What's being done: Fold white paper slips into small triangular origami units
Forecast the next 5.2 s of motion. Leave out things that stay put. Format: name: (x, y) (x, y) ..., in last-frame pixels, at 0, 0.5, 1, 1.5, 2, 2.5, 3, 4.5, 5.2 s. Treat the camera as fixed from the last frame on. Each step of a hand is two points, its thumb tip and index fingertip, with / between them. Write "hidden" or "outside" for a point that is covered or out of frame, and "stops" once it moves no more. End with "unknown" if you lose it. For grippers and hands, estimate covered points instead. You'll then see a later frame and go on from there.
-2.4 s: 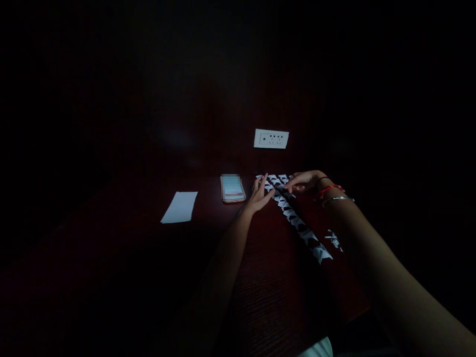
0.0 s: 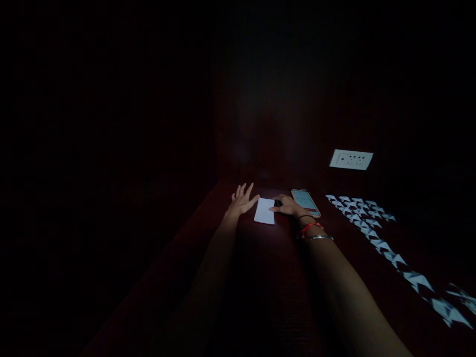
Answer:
white paper slip: (265, 211) (265, 211) (264, 209) (264, 210) (264, 209) (265, 205) (290, 227) (317, 267) (317, 267)
left hand: (258, 196)/(252, 184) (256, 200)/(255, 196) (259, 202)/(260, 197) (263, 206)/(266, 199) (263, 206)/(266, 197) (266, 199)/(264, 181) (283, 219)/(277, 195) (293, 264)/(298, 249) (292, 264)/(300, 249)
right hand: (273, 205)/(272, 200) (271, 210)/(272, 199) (271, 207)/(273, 197) (271, 207)/(273, 197) (271, 206)/(272, 200) (275, 199)/(274, 198) (295, 214)/(298, 220) (320, 258)/(304, 254) (320, 260)/(304, 255)

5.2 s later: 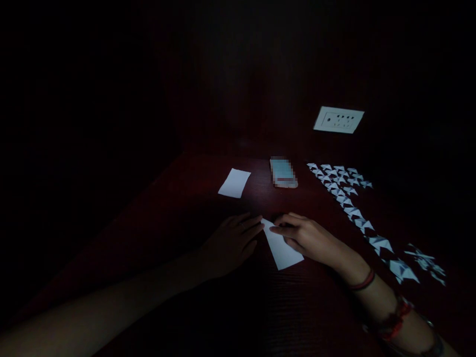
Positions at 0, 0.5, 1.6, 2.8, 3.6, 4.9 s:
white paper slip: (282, 244) (281, 245) (282, 244) (281, 245) (275, 252) (282, 252)
left hand: (255, 243)/(266, 227) (255, 244)/(266, 226) (256, 243)/(266, 228) (256, 242)/(267, 227) (256, 242)/(272, 230) (262, 254)/(273, 242)

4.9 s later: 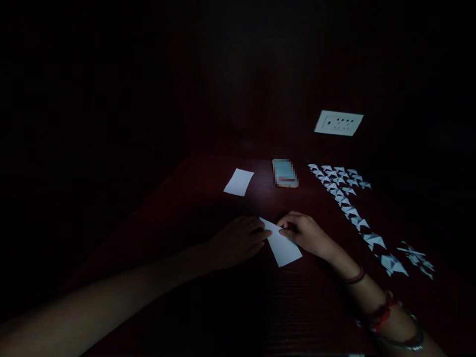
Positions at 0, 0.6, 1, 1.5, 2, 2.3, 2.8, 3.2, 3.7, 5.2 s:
white paper slip: (281, 243) (268, 253) (268, 253) (267, 252) stops
left hand: (263, 244)/(273, 234) (266, 244)/(271, 243) (265, 244)/(269, 242) (265, 246)/(274, 244) (268, 249)/(273, 245) (267, 247)/(272, 245) (263, 244)/(271, 239) (259, 239)/(266, 234) (258, 240)/(271, 234) (260, 245)/(272, 236)
right hand: (283, 231)/(278, 230) (288, 224)/(282, 215) (288, 229)/(280, 212) (284, 233)/(281, 225) (282, 231)/(280, 225) (284, 231)/(283, 230) (280, 234)/(277, 231) (278, 241)/(273, 240) (283, 248)/(272, 246) (286, 241)/(270, 238)

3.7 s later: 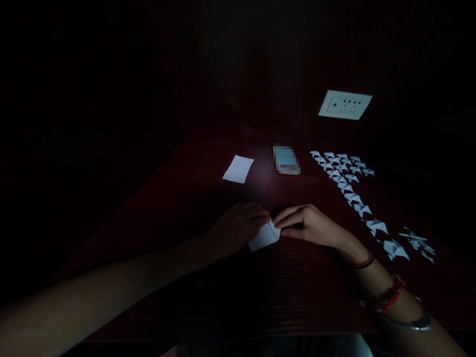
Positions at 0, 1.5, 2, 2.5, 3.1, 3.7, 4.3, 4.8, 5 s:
white paper slip: (266, 235) (267, 235) (267, 234) (268, 233) (268, 231) (278, 241) (278, 238) (282, 236) (283, 237)
left hand: (258, 226)/(272, 220) (260, 230)/(272, 222) (260, 231)/(271, 223) (258, 231)/(271, 222) (264, 231)/(271, 219) (271, 242)/(275, 231) (264, 231)/(263, 229) (269, 233)/(271, 230) (269, 234)/(269, 233)
right hand: (284, 234)/(272, 231) (287, 226)/(270, 223) (287, 227)/(271, 223) (298, 229)/(283, 232) (283, 226)/(274, 214) (281, 221)/(278, 221) (285, 218)/(280, 221) (282, 216)/(276, 216) (281, 216)/(276, 215)

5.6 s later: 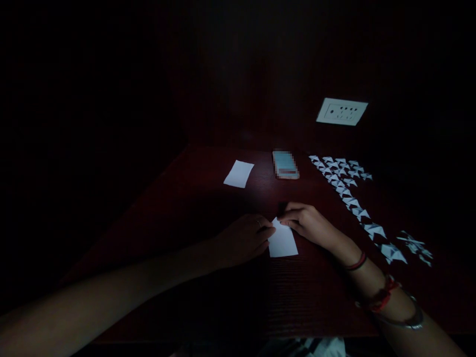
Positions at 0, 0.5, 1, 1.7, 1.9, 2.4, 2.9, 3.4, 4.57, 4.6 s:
white paper slip: (282, 239) (281, 238) (278, 223) (279, 225) (279, 224) (282, 225) (280, 224) (277, 226) (280, 229) (280, 229)
right hand: (284, 222)/(277, 225) (297, 235)/(292, 240) (284, 221)/(284, 212) (284, 219)/(283, 213) (284, 219)/(283, 212) (286, 210)/(283, 209) (286, 209)/(284, 211) (287, 226)/(275, 223) (296, 230)/(279, 231) (296, 230)/(279, 231)

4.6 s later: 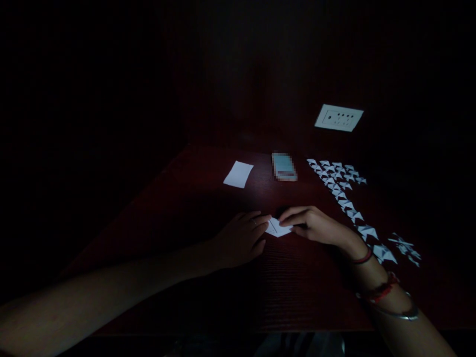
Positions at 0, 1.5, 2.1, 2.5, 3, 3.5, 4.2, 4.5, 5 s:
white paper slip: (278, 228) (279, 229) (279, 221) (279, 220) (276, 219) (270, 217) stops
right hand: (294, 229)/(277, 229) (297, 231)/(279, 230) (294, 217)/(286, 215) (284, 211)/(284, 201) (285, 212)/(283, 209) (283, 217)/(275, 209) (281, 221)/(271, 215) stops

